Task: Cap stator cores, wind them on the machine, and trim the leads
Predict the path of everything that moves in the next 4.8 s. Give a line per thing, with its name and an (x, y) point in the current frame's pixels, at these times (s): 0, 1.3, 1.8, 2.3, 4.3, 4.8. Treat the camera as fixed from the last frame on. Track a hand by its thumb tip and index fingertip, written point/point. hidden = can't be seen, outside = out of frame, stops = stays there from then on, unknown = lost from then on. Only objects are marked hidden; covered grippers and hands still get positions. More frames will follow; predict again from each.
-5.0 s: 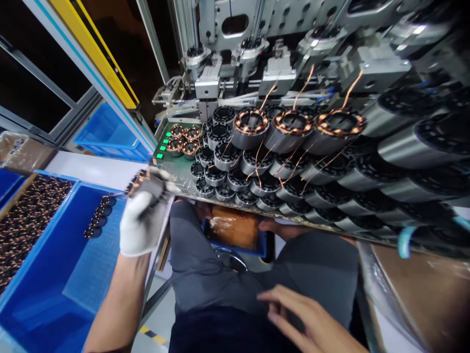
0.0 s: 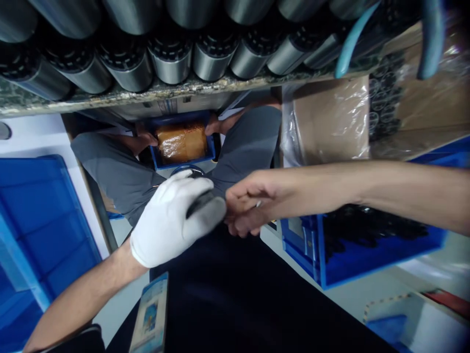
copper-wound stator: (206, 206) outside outside stops
copper-wound stator: outside outside outside hidden (127, 174) (141, 191)
left hand: (211, 209)/(211, 210) outside outside unknown
right hand: (230, 239)/(246, 223) (217, 207)/(196, 204) unknown

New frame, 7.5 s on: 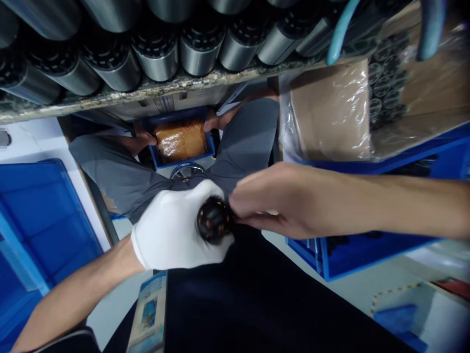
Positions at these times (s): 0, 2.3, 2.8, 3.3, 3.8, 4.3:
copper-wound stator: (214, 219) hidden outside stops
copper-wound stator: outside outside hidden (131, 208) (141, 195) (120, 190)
left hand: (223, 223)/(222, 214) outside unknown

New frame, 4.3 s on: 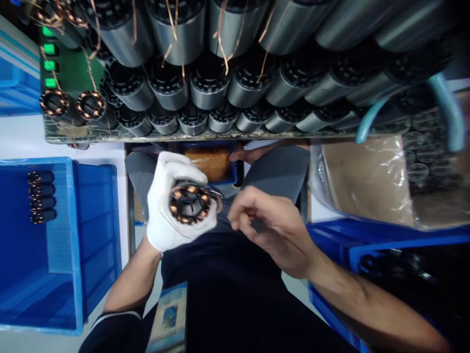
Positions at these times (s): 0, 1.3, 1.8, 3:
copper-wound stator: (191, 203) (210, 211) (199, 219) (221, 218)
left hand: (229, 212)/(200, 181) (233, 214)/(221, 170) (220, 223)/(211, 204) (212, 208)/(227, 249)
right hand: (241, 229)/(239, 234) (226, 214)/(223, 198) (242, 181)/(250, 189) (244, 221)/(267, 237)

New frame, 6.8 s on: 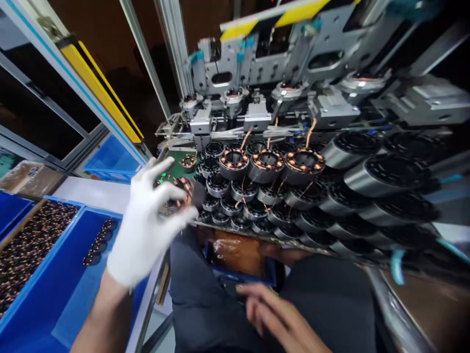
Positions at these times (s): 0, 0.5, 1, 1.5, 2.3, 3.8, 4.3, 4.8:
copper-wound stator: (184, 193) (229, 284) (247, 288) (241, 280) (266, 282) (254, 313) (264, 332) (290, 331)
left hand: (190, 203)/(182, 202) (256, 307)/(241, 261) (269, 312)/(247, 273) (278, 299)/(252, 266) (275, 296)/(272, 278) (259, 313)/(262, 297) (284, 350)/(273, 313) unknown

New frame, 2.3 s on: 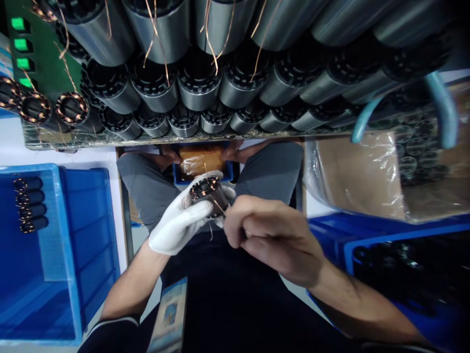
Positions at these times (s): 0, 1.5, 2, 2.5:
copper-wound stator: (209, 195) (203, 222) (208, 241) (234, 227)
left hand: (218, 206)/(219, 186) (208, 219)/(209, 206) (228, 242)/(218, 219) unknown
right hand: (235, 244)/(266, 262) (234, 201)/(214, 194) (229, 229)/(256, 245) (250, 228)/(256, 240)

